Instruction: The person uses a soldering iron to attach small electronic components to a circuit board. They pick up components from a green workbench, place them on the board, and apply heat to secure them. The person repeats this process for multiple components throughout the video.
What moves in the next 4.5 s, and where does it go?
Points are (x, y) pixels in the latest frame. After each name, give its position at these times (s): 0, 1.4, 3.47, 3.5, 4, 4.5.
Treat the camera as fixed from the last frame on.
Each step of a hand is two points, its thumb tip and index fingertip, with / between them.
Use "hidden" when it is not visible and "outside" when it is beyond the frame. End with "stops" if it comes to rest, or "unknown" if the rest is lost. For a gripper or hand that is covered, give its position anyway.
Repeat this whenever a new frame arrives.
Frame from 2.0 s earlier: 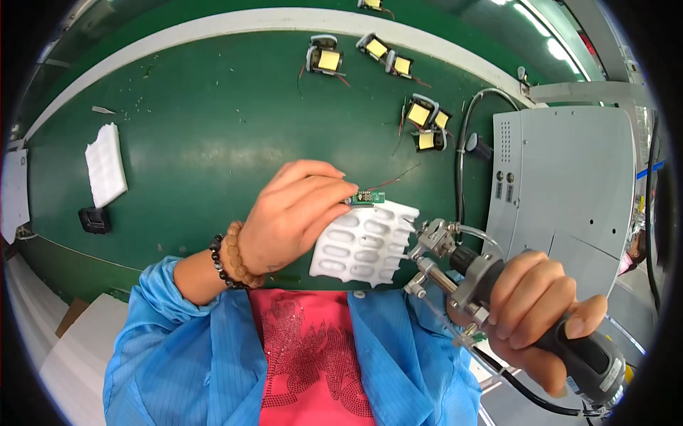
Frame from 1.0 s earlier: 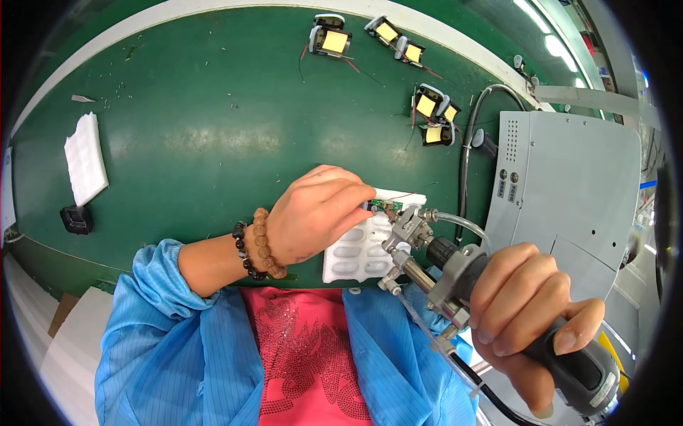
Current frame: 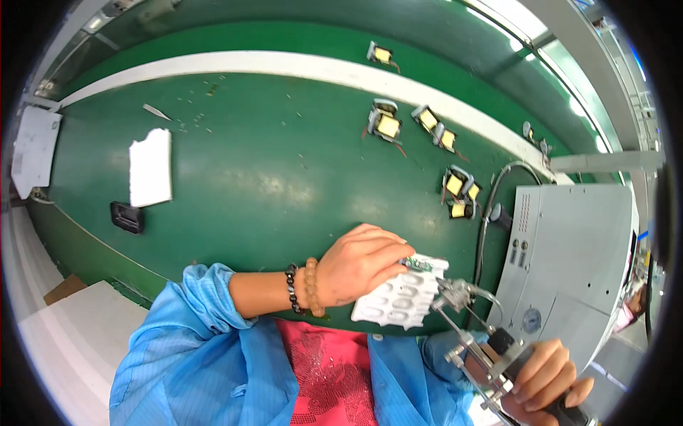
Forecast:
soldering iron with solder feeder: (518, 364) (509, 351) (472, 308) (473, 309) (521, 356) (526, 350)
battery module with circuit board: (381, 54) (416, 270) (412, 261) (413, 262) (418, 260) (334, 17)
left hand: (402, 270)/(407, 252) (395, 274)/(407, 258) (392, 265)/(406, 251) (393, 266)/(407, 251) (400, 268)/(407, 251) (408, 45)/(410, 22)
right hand: outside/(574, 403) outside/(556, 381) (494, 415)/(526, 340) (494, 415)/(527, 339) outside/(570, 389) outside/(570, 380)

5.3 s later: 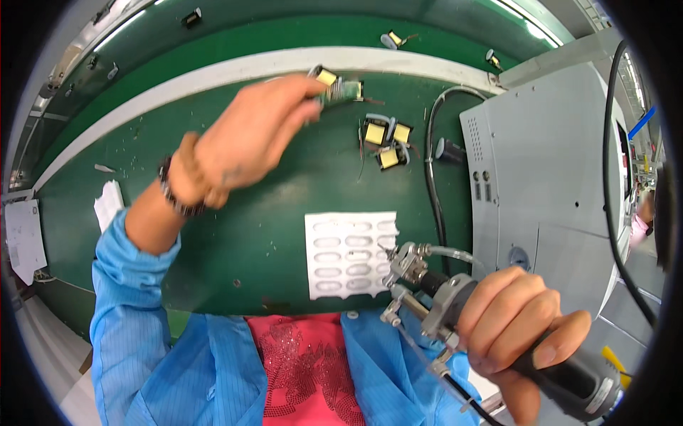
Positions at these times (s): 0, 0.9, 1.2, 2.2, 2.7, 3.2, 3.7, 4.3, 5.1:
soldering iron with solder feeder: (475, 309) (410, 290) (394, 268) (364, 255) (482, 336) (467, 319) (467, 310) (430, 295) (357, 255)
battery module with circuit board: (339, 94) (349, 227) (347, 224) (343, 227) (322, 225) outside hidden hidden hidden
battery module with circuit board: (393, 40) (393, 40) (393, 40) (393, 40) (393, 40) (308, 35) (291, 52) (353, 228) (358, 233)
left hand: (301, 109)/(319, 92) (335, 238)/(335, 221) (334, 240)/(335, 220) (334, 241)/(335, 223) (305, 231)/(307, 209) (309, 43)/(316, 32) (296, 64)/(307, 47) (339, 240)/(338, 219) (337, 246)/(337, 224)
right hand: (515, 425)/(543, 355) outside/(500, 334) (459, 425)/(478, 309) (426, 416)/(453, 291) outside/(568, 397) outside/(545, 366) outside/(553, 365) outside/(524, 352) outside/(432, 298)

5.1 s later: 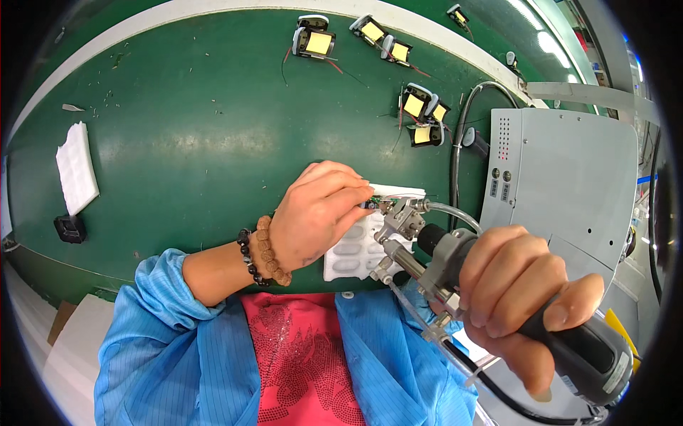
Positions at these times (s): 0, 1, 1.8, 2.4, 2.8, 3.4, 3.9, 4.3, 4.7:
soldering iron with solder feeder: (475, 266) (516, 320) (510, 315) (491, 281) (478, 268) (501, 300) (518, 317) (518, 311) (512, 309)
battery module with circuit board: (379, 202) outside hidden hidden hidden hidden hidden hidden hidden
battery module with circuit board: (317, 44) (317, 44) (347, 121) (385, 201) (381, 203) (384, 204) outside outside hidden
battery module with circuit board: (313, 23) (313, 23) (313, 23) (313, 23) (313, 23) (313, 23) (313, 23) (327, 31) (351, 109)
left hand: (361, 215)/(369, 193) (278, 8)/outside (323, 137)/(336, 103) (360, 208)/(369, 189) (361, 211)/(371, 190) (368, 213)/(376, 193) outside (301, 30)/(332, 16) (317, 122)/(344, 96)
right hand: (518, 408)/(558, 318) (535, 405)/(563, 352) (523, 406)/(559, 352) (520, 396)/(560, 324) (518, 390)/(554, 313) (534, 401)/(567, 341) (536, 395)/(562, 344) (529, 391)/(558, 334) (523, 399)/(558, 344)

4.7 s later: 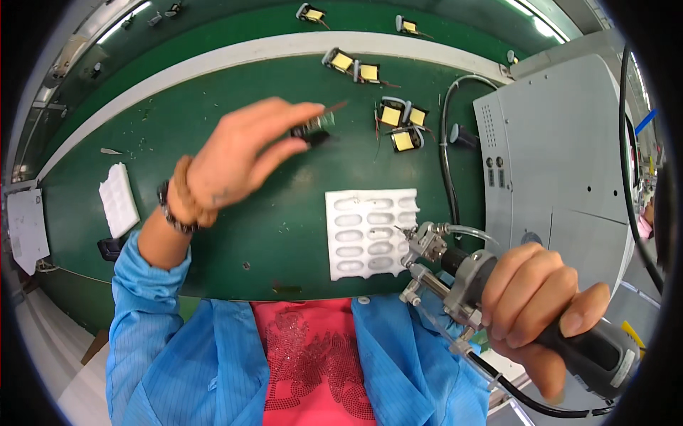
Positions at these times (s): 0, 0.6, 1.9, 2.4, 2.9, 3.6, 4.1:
soldering iron with solder feeder: (496, 288) (485, 280) (412, 232) (514, 318) (500, 299) (503, 307) (462, 250)
battery module with circuit board: (313, 128) (376, 203) (372, 210) (366, 206) outside hidden hidden
battery module with circuit board: (312, 14) (312, 14) (312, 14) (312, 14) (241, 29) (384, 213) (386, 213)
left hand: (295, 145)/(311, 119) (362, 217)/(365, 198) (364, 223)/(372, 202) (362, 216)/(362, 189) (231, 34)/(240, 14) (363, 223)/(374, 204) (372, 224)/(375, 201)
right hand: (528, 409)/(568, 324) (524, 411)/(566, 323) (456, 381)/(491, 262) outside/(595, 371) (546, 418)/(577, 339) (527, 422)/(572, 350) (513, 392)/(549, 283)

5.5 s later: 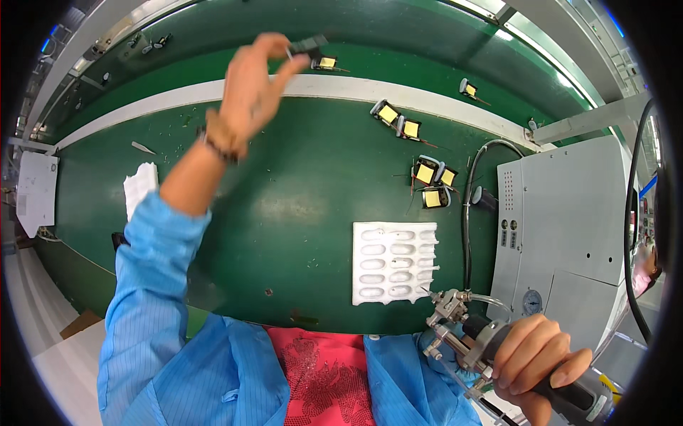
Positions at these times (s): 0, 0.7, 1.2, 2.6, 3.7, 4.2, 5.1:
soldering iron with solder feeder: (505, 348) (503, 344) (487, 338) (517, 358) (501, 346) (462, 314) (443, 304)
battery module with circuit board: (326, 63) (388, 197) (395, 266) (394, 257) hidden hidden hidden
battery module with circuit board: (386, 113) (386, 113) (386, 113) (386, 113) (393, 248) (391, 261) (387, 262)
left hand: (308, 73)/(298, 57) (363, 198)/(373, 182) (379, 272)/(388, 257) (378, 267)/(382, 246) (367, 256)/(384, 237) (373, 271)/(381, 252) (377, 272)/(382, 256)
right hand: outside/(562, 382) outside/(556, 380) (512, 419)/(542, 376) outside/(578, 396) outside/(553, 379) outside/(528, 347) (467, 408)/(506, 338)

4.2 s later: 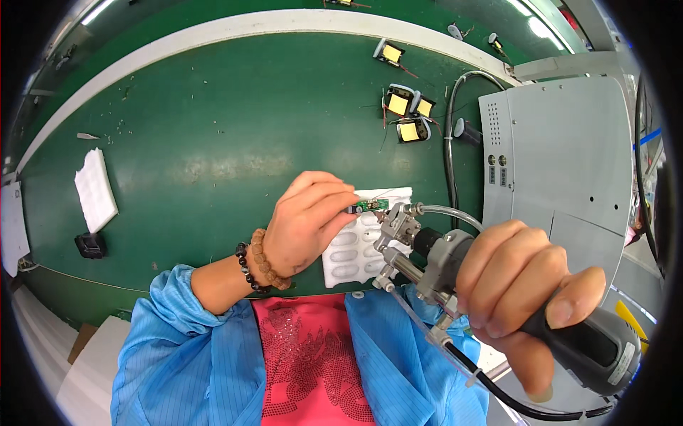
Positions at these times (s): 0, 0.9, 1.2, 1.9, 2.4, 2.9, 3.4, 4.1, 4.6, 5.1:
soldering iron with solder feeder: (472, 272) (449, 261) (524, 326) (528, 312) (521, 302) (475, 268) (455, 256) (437, 249) (519, 307) (523, 299)
battery module with circuit board: (369, 206) (365, 208) (345, 192) outside hidden hidden hidden hidden hidden hidden
battery module with circuit board: (339, 2) (339, 2) (339, 2) outside (383, 198) (376, 208) (367, 207) (368, 205) (319, 45) hidden
battery module with circuit board: (456, 32) (456, 32) (456, 32) (456, 32) (456, 32) (456, 32) (456, 32) (456, 32) (456, 32) outside
left hand: (349, 219)/(356, 196) (355, 220)/(358, 200) (338, 197)/(333, 171) outside (352, 200)/(369, 166) (356, 220)/(362, 198) (356, 220)/(361, 199) (358, 220)/(364, 197) (300, 67)/(292, 44) (343, 9)/(343, 4)
right hand: (513, 409)/(561, 317) (492, 398)/(537, 306) (557, 418)/(592, 367) (545, 411)/(583, 351) (547, 398)/(579, 330) (527, 397)/(565, 305) (517, 395)/(552, 294) (489, 397)/(533, 292) (547, 402)/(578, 345) (551, 405)/(586, 340)

